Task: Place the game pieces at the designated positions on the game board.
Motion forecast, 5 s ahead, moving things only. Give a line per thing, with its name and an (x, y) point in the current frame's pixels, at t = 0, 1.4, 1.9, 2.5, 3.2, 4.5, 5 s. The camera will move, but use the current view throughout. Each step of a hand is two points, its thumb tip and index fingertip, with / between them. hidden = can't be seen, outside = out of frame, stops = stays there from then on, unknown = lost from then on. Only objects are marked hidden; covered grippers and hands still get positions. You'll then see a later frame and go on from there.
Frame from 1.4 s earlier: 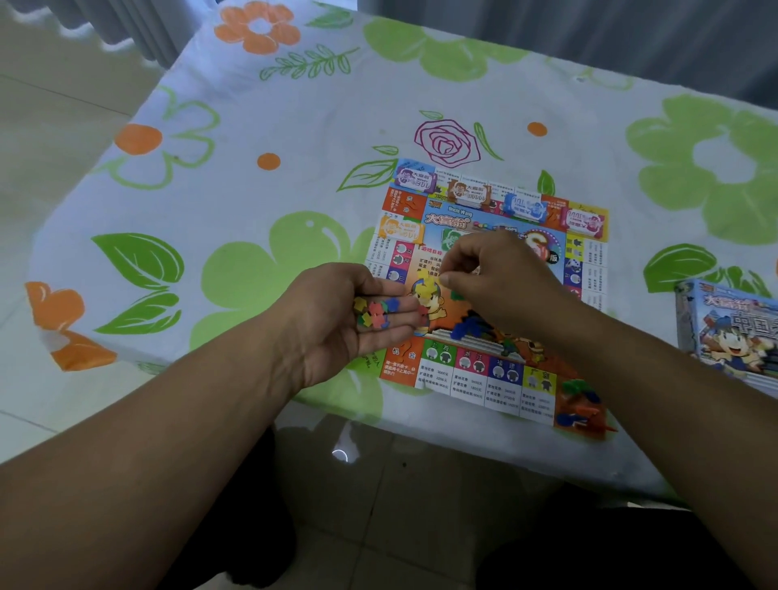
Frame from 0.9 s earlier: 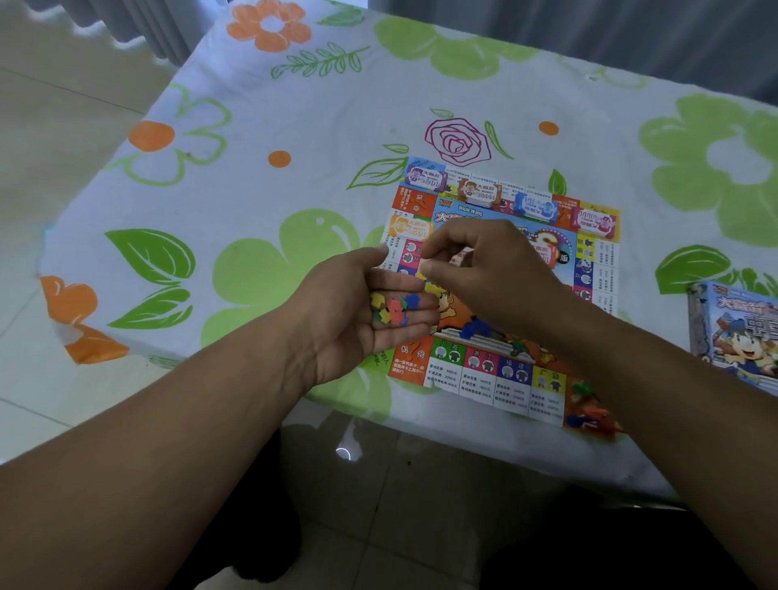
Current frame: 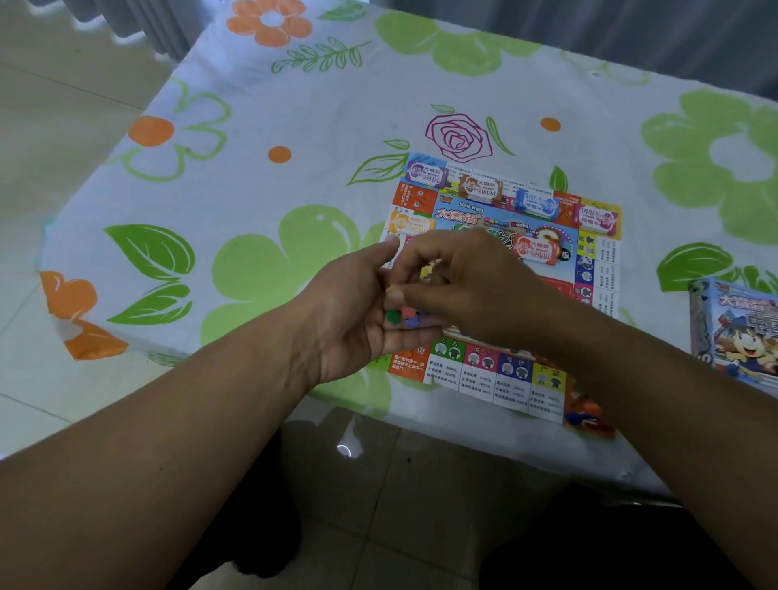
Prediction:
red game pieces: (407, 313) (409, 307) (411, 304) (414, 306) (441, 251) (420, 302) (420, 312)
blue game pieces: (411, 321) (422, 304) (421, 317) (424, 327) (418, 307) (374, 291) (375, 290)
green game pieces: (394, 316) (395, 314) (401, 315) (406, 321) (402, 306) (361, 291) (362, 292)
left hand: (402, 241)/(443, 283) (404, 245)/(433, 284) (416, 245)/(445, 285) (424, 247)/(445, 292) (405, 247)/(438, 290) (363, 242)/(393, 266) (363, 241)/(393, 266)
right hand: (397, 292)/(400, 291) (409, 314)/(402, 294) (423, 300)/(418, 295) (414, 315)/(411, 305) (442, 252)/(448, 254) (423, 295)/(423, 308) (437, 290)/(427, 303)

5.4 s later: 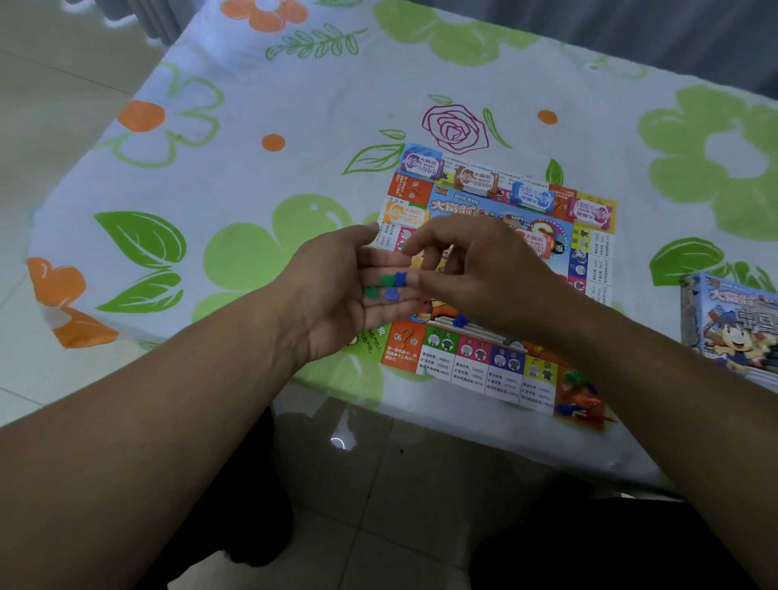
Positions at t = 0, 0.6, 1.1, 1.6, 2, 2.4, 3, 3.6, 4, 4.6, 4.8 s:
blue game pieces: (396, 286) (419, 276) (443, 297) (464, 316) (468, 317) stops
green game pieces: (379, 287) (393, 283) (396, 279) (407, 279) (441, 287) (445, 287) (452, 286) (493, 238) (469, 277) (478, 273) (477, 271)
left hand: (378, 231)/(409, 265) (397, 278)/(430, 269) (401, 265)/(428, 259) (413, 244)/(434, 253) (438, 233)/(468, 266) (452, 231)/(478, 258) (464, 225)/(476, 253) (402, 188)/(436, 213) (421, 219)/(432, 220) (480, 275)/(463, 247) (478, 274)/(472, 246)
right hand: (417, 273)/(406, 257) (414, 283)/(414, 270) (451, 246)/(457, 255) (471, 315)/(466, 311) (448, 289)/(447, 275) (460, 279)/(458, 278) (449, 290)/(449, 291) (485, 248)/(488, 240) (474, 267)/(465, 264) (490, 270)/(480, 256) (489, 267)/(474, 253)

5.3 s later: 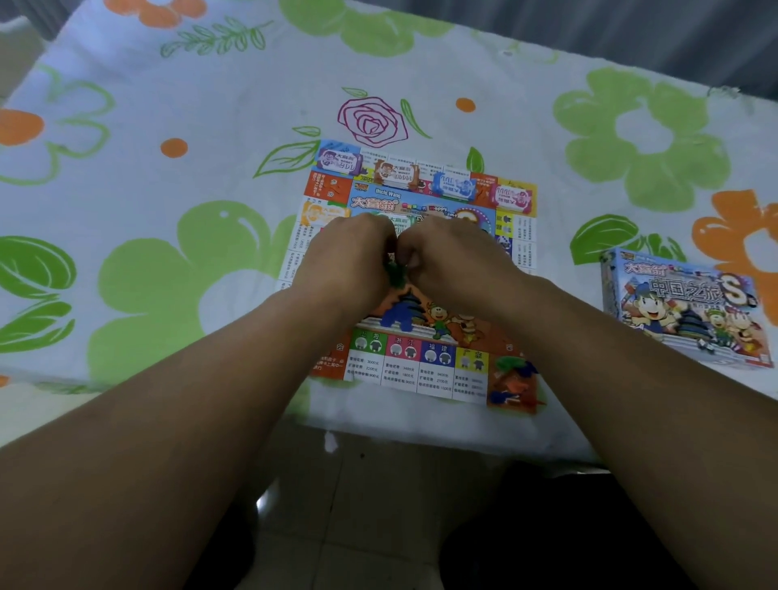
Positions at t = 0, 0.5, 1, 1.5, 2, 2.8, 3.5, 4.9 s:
left hand: (386, 262)/(393, 246) (348, 261)/(368, 233) (380, 311)/(401, 283) (388, 308)/(403, 285) (315, 290)/(333, 262) (326, 297)/(344, 283) (337, 273)/(339, 241) (336, 267)/(353, 257)
right hand: (414, 260)/(397, 256) (435, 275)/(425, 265) (412, 314)/(402, 304) (409, 312)/(399, 301) (378, 305)/(370, 286) (360, 298)/(347, 288) (370, 264)/(369, 251) (361, 266)/(359, 255)

